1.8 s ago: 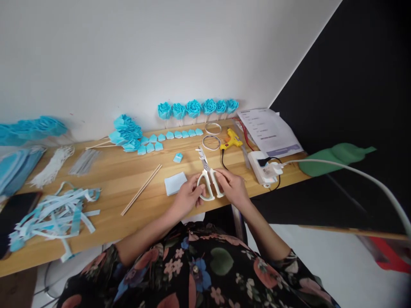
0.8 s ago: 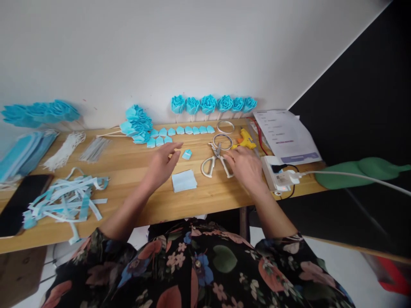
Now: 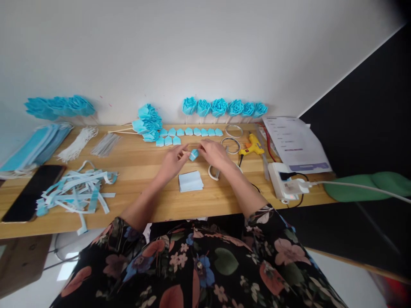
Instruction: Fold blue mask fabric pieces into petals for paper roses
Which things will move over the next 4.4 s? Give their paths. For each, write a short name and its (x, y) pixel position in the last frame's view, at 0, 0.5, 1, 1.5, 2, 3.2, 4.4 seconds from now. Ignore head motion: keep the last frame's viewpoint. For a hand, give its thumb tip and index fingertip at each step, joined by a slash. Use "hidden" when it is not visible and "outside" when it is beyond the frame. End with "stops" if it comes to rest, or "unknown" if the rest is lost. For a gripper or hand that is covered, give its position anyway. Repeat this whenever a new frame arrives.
left hand: (190, 152)/(191, 145) (194, 156)/(189, 159) (195, 154)/(190, 157) (190, 152)/(187, 156) (191, 153)/(189, 156) (194, 154)/(195, 159) (201, 160)/(199, 163)
right hand: (200, 149)/(199, 150) (201, 145)/(197, 142) (194, 156)/(190, 143) (215, 147)/(211, 136) (224, 154)/(221, 153) (217, 158)/(214, 158) (205, 163)/(199, 160)

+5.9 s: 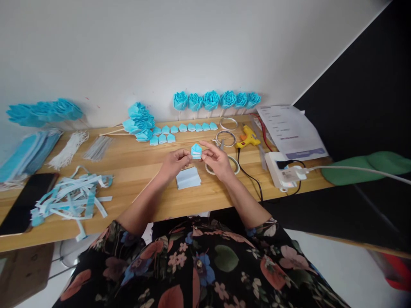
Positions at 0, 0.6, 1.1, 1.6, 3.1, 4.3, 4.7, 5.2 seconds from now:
right hand: (201, 156)/(198, 142) (198, 159)/(195, 146) (197, 159)/(195, 145) (198, 160)/(194, 148) (214, 137)/(211, 139) (207, 134)/(205, 138) (195, 151)/(195, 150) (195, 151)/(195, 151)

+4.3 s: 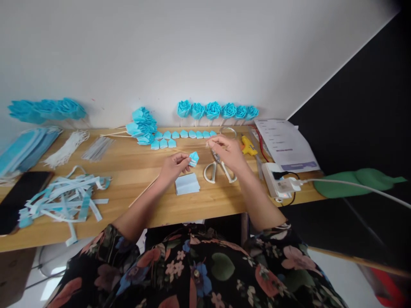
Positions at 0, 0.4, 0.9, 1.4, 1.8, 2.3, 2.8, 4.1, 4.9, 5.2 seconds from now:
right hand: (209, 142)/(206, 145) (196, 158)/(196, 157) (196, 157)/(195, 157) (194, 158)/(194, 157) (192, 159)/(193, 156) (199, 154)/(200, 148) (196, 157)/(195, 157) (194, 161)/(191, 148) (198, 157)/(194, 146) (197, 158)/(193, 147)

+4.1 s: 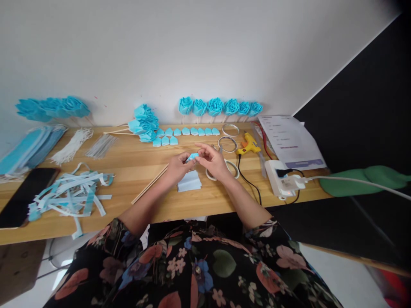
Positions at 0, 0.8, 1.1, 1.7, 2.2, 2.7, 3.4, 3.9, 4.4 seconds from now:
folded blue fabric petal: (193, 157) (196, 154) (196, 153) (194, 157) (194, 156) (194, 156) (197, 158) (197, 158) (191, 147)
left hand: (197, 160)/(192, 163) (198, 158)/(193, 162) (195, 154)/(190, 160) (194, 160)/(192, 163) (195, 160)/(192, 163) (195, 161)/(191, 162) (195, 160)/(191, 163) (195, 158)/(190, 162) (184, 145)/(185, 152)
right hand: (195, 158)/(193, 145) (199, 155)/(196, 144) (199, 155)/(195, 144) (196, 160)/(191, 150) (199, 159)/(192, 150) (198, 160)/(191, 150) (197, 161)/(190, 149) (202, 152)/(197, 144) (195, 148)/(194, 148)

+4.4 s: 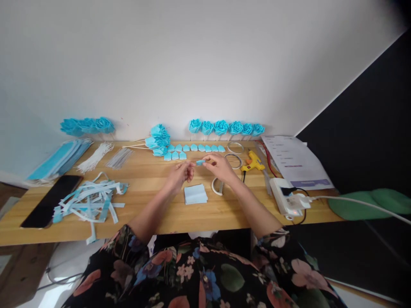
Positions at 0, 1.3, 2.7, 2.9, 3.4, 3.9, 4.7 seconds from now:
folded blue fabric petal: (200, 163) (190, 156) stops
pale blue mask fabric rectangle: (195, 194) (195, 195) (202, 156) (203, 157) (198, 155) stops
left hand: (193, 160)/(194, 167) (180, 156)/(182, 160) (186, 160)/(190, 161) (204, 159)/(199, 162) (200, 157)/(197, 160) (201, 158)/(198, 162) (200, 157)/(199, 163)
right hand: (203, 163)/(201, 163) (196, 191)/(194, 184) (202, 154)/(202, 153) (202, 153)/(202, 153) (211, 160)/(207, 152) (208, 160)/(207, 160) (209, 160)/(207, 160)

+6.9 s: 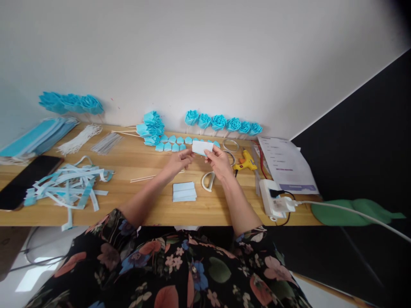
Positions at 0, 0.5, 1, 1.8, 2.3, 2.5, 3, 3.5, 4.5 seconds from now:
pale blue mask fabric rectangle: (202, 148) (202, 148) (209, 145) (202, 148) (194, 149) (192, 145) (190, 153) (191, 156) (200, 160)
left hand: (195, 159)/(197, 154) (199, 160)/(195, 162) unknown
right hand: (204, 150)/(202, 144) (204, 151)/(204, 146) (210, 147)/(211, 144) (204, 150)/(204, 147) (209, 147)/(204, 142) (204, 153)/(203, 143) (197, 158)/(196, 157) (206, 150)/(198, 147) (202, 152)/(201, 156)

